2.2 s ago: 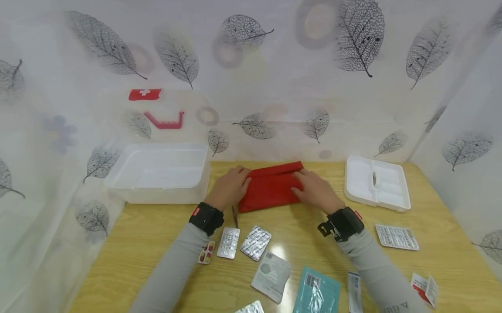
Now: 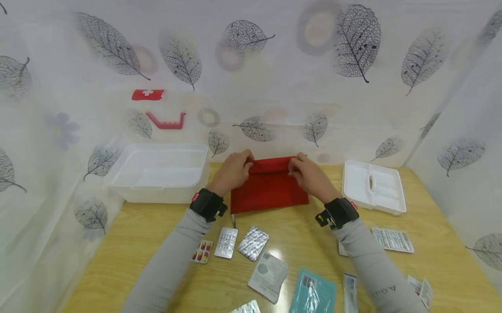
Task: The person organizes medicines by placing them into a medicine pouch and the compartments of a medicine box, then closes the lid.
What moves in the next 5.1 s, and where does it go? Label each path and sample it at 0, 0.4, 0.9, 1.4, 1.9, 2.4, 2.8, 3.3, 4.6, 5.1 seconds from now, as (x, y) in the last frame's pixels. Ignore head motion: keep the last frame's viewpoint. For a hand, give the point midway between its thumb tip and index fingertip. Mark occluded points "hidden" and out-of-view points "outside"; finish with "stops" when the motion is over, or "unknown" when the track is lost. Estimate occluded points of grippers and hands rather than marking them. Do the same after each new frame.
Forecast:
red zippered pouch: (269, 185) (268, 185) (258, 202) (246, 214) (241, 206) (239, 205) (236, 199) (233, 198) (237, 200) (243, 202)
teal packet: (313, 294) (313, 294) (313, 294) (313, 294) (313, 294) (308, 303) (306, 304) (301, 278) (228, 212) (228, 217)
left hand: (253, 163) (242, 168) (226, 184) (228, 194) (219, 188) (216, 186) (212, 183) (210, 181) (219, 183) (223, 184)
right hand: (290, 173) (292, 182) (288, 222) (273, 242) (296, 256) (321, 305) (316, 305) (308, 264) (246, 207) (241, 211)

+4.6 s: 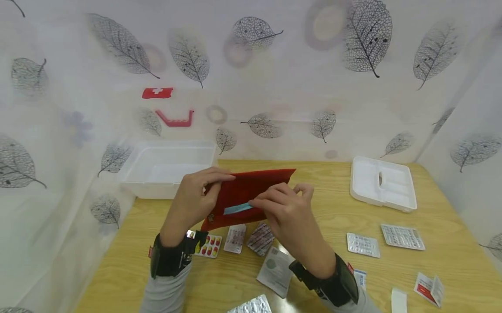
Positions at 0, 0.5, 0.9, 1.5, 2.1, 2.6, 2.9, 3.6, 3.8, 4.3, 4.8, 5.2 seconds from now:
red zippered pouch: (246, 197) (252, 199) (251, 197) (249, 194) (248, 195) (249, 197) (251, 197) (255, 198) stops
teal packet: (238, 209) (237, 213) (247, 213) (257, 206) (257, 208) (257, 210) (260, 210) (261, 217) (256, 221) (266, 220) (275, 212) (274, 213)
large silver capsule blister pack: (252, 307) (252, 307) (252, 307) (252, 307) outside (238, 311) (246, 272) (258, 212) (255, 217) (258, 216) (262, 210) (262, 211)
right hand: (255, 204) (250, 208) (258, 217) (237, 310) outside (238, 312) (254, 270) (270, 211) (265, 218) (271, 218) (287, 240) (282, 272)

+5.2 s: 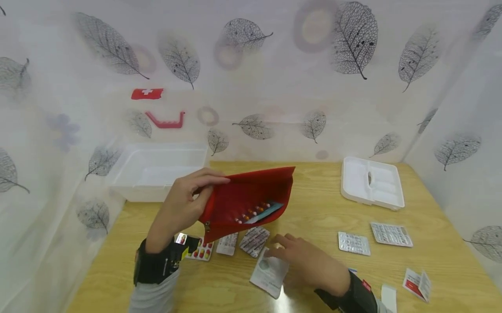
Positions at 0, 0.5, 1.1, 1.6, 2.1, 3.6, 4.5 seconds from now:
large silver capsule blister pack: (253, 211) (249, 210) (249, 210) (250, 213) (245, 222) hidden hidden
white medicine sachet: (269, 273) (265, 276) (258, 266) (276, 247) (266, 208) (238, 210) (241, 214)
right hand: (275, 272) (269, 282) (267, 270) (280, 251) (267, 214) (252, 240) (250, 251)

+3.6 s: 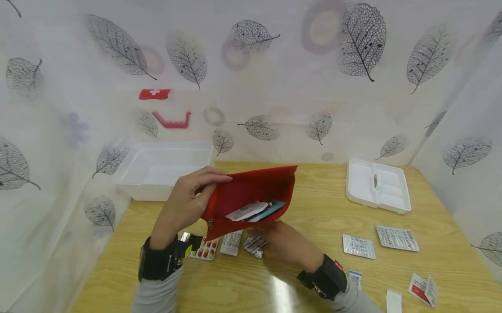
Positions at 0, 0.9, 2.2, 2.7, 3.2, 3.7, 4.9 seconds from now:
white medicine sachet: (246, 210) (248, 214) (243, 225) (251, 215) (250, 210) stops
crinkled silver blister pack: (256, 244) (255, 248) (248, 219) (248, 210) stops
small silver blister pack: (231, 243) (231, 243) (231, 243) (231, 243) (231, 243) (230, 242) (236, 284)
right hand: (257, 240) (254, 251) (255, 222) (259, 247) (244, 249) (233, 239) (235, 288)

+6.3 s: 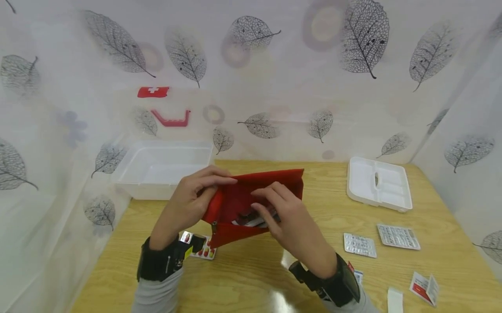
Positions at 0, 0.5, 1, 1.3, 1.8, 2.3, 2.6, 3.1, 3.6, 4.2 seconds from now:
red zippered pouch: (254, 203) (250, 200) (250, 192) (252, 192) (250, 193) (248, 195) (249, 197) (250, 206) (246, 207) (250, 205)
teal packet: hidden (276, 211) (275, 204) (277, 203) (275, 206) (272, 207) (273, 208) (269, 223) (270, 221) (272, 218)
white medicine sachet: (252, 223) (257, 214) (256, 207) (258, 207) (258, 208) (254, 209) (256, 210) (258, 220) (246, 224) (253, 219)
small silver blister pack: (249, 215) (250, 209) (249, 202) (251, 202) (250, 203) (247, 204) (250, 204) (253, 214) (240, 217) (247, 212)
thin metal tweezers: hidden hidden hidden hidden hidden hidden (250, 264) (257, 209) hidden hidden
left hand: (228, 183) (221, 180) (218, 174) (220, 174) (221, 175) (220, 176) (223, 177) (228, 184) stops
right hand: (253, 203) (268, 245) (245, 237) (238, 230) (244, 229) unknown

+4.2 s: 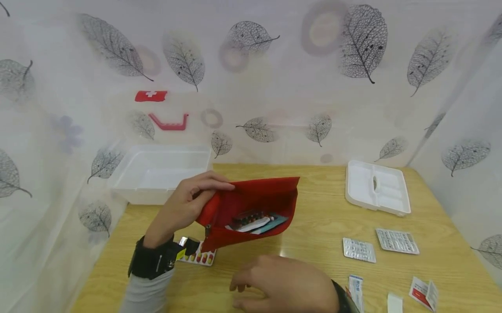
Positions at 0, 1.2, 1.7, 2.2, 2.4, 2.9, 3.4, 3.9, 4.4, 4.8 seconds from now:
red zippered pouch: (249, 210) (243, 202) (242, 203) (242, 204) (244, 205) (247, 210) (248, 212) (247, 210) (246, 209) (251, 204)
teal packet: (271, 224) (269, 214) (267, 216) (266, 216) (268, 217) (266, 223) (263, 230) (269, 222) (274, 214) (279, 207)
red and yellow capsule blister pack: (199, 255) (196, 265) (198, 286) (230, 284) (243, 256) (247, 215) (249, 216) (251, 212) (243, 212) (269, 201)
left hand: (225, 190) (217, 183) (217, 184) (217, 183) (218, 184) (224, 189) (228, 190) (227, 189) (228, 189) (234, 187)
right hand: (232, 296) (202, 266) (206, 283) (233, 283) (248, 254) (255, 212) (259, 211) (258, 212) (248, 219) (229, 228)

